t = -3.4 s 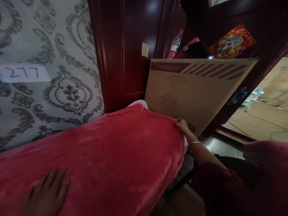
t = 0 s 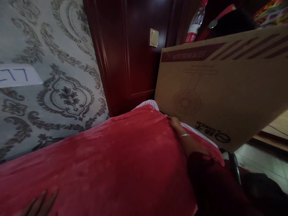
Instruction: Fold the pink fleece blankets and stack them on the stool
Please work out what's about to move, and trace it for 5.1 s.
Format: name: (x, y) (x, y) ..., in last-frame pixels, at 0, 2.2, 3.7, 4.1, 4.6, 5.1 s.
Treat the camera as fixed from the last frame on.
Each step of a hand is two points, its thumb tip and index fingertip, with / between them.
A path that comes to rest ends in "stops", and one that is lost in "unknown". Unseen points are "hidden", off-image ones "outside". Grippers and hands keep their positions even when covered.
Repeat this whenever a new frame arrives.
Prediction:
pink fleece blanket: (94, 171) (98, 203) (98, 203) (98, 203) outside (80, 200)
right hand: (169, 120)/(166, 117) (181, 147)/(183, 139) (118, 191)/(116, 174) outside outside outside

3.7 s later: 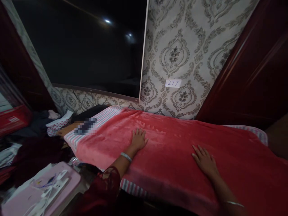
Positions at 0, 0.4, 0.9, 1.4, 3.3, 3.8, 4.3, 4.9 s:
pink fleece blanket: (178, 153) (178, 153) (164, 141) (166, 142) hidden (163, 144) (167, 146) (165, 146)
left hand: (148, 140)/(145, 132) (147, 140)/(148, 137) (118, 114)/(119, 114) (120, 110)/(117, 110) unknown
right hand: (194, 154)/(193, 147) (152, 131)/(149, 128) (145, 132)/(142, 131) stops

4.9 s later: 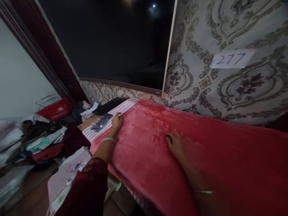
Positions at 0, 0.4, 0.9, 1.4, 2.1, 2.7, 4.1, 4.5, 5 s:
pink fleece blanket: (198, 162) (184, 152) (189, 159) (193, 159) (200, 163) (193, 158) (188, 157) (190, 158) (194, 160)
left hand: (121, 117)/(120, 113) (120, 119)/(122, 116) (118, 123)/(118, 120) (119, 123)/(118, 121) (127, 116)/(128, 116) (124, 119)/(125, 117) (122, 115)/(122, 116) (124, 115)/(125, 115) (145, 129)/(144, 128)
right hand: (168, 137)/(164, 135) (168, 138)/(165, 137) (169, 138)/(166, 136) (168, 138)/(166, 136) (168, 137)/(164, 134) (161, 139)/(158, 136) (148, 129)/(145, 130) (147, 129)/(144, 130) (146, 126)/(144, 126)

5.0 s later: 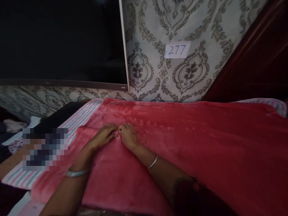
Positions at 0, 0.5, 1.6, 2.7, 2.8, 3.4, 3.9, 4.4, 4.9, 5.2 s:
pink fleece blanket: (171, 147) (174, 154) (182, 155) (181, 151) (176, 148) (181, 144) (182, 143) (184, 143) (183, 144) (184, 150)
left hand: (119, 134)/(117, 134) (114, 129)/(112, 131) (109, 122)/(107, 122) (163, 132)/(163, 124) (173, 133)/(172, 129) (172, 130)/(166, 134) (172, 130)/(167, 133) (171, 130)/(168, 128) (170, 131)/(165, 133) (170, 131)/(164, 134)
right hand: (119, 131)/(117, 132) (166, 138)/(164, 132) (172, 136)/(171, 137) (175, 132)/(173, 133) (175, 130)/(173, 132) (185, 134)/(186, 132) (239, 139)/(232, 131) (232, 138)/(226, 137) (253, 135)/(243, 136) (237, 140)/(236, 141)

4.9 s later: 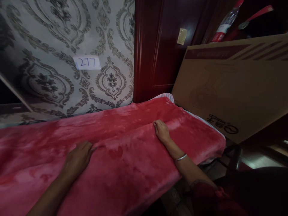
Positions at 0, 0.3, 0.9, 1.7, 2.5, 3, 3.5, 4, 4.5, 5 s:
pink fleece blanket: (110, 153) (112, 159) (117, 159) (107, 167) (107, 186) outside hidden (102, 163) (113, 160) (110, 158)
left hand: (93, 146)/(92, 150) (94, 147)/(92, 152) (83, 156)/(83, 155) outside outside unknown
right hand: (154, 124)/(152, 125) (148, 130)/(150, 131) (151, 129)/(152, 132) (151, 133)/(152, 132) (161, 127)/(161, 128) (210, 103)/(206, 103) outside/(256, 29) (154, 98)/(157, 97) (146, 106)/(146, 105) (130, 168)/(123, 165)

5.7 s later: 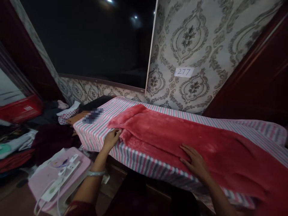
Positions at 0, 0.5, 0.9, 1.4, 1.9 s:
pink fleece blanket: (184, 144) (187, 139) (186, 143) stops
left hand: (121, 131)/(121, 133) (124, 128)/(125, 123) (104, 129)/(108, 124) (115, 124)/(113, 125) (122, 118)/(122, 122)
right hand: (181, 157)/(179, 147) (185, 150)/(179, 143) (197, 153)/(194, 148) stops

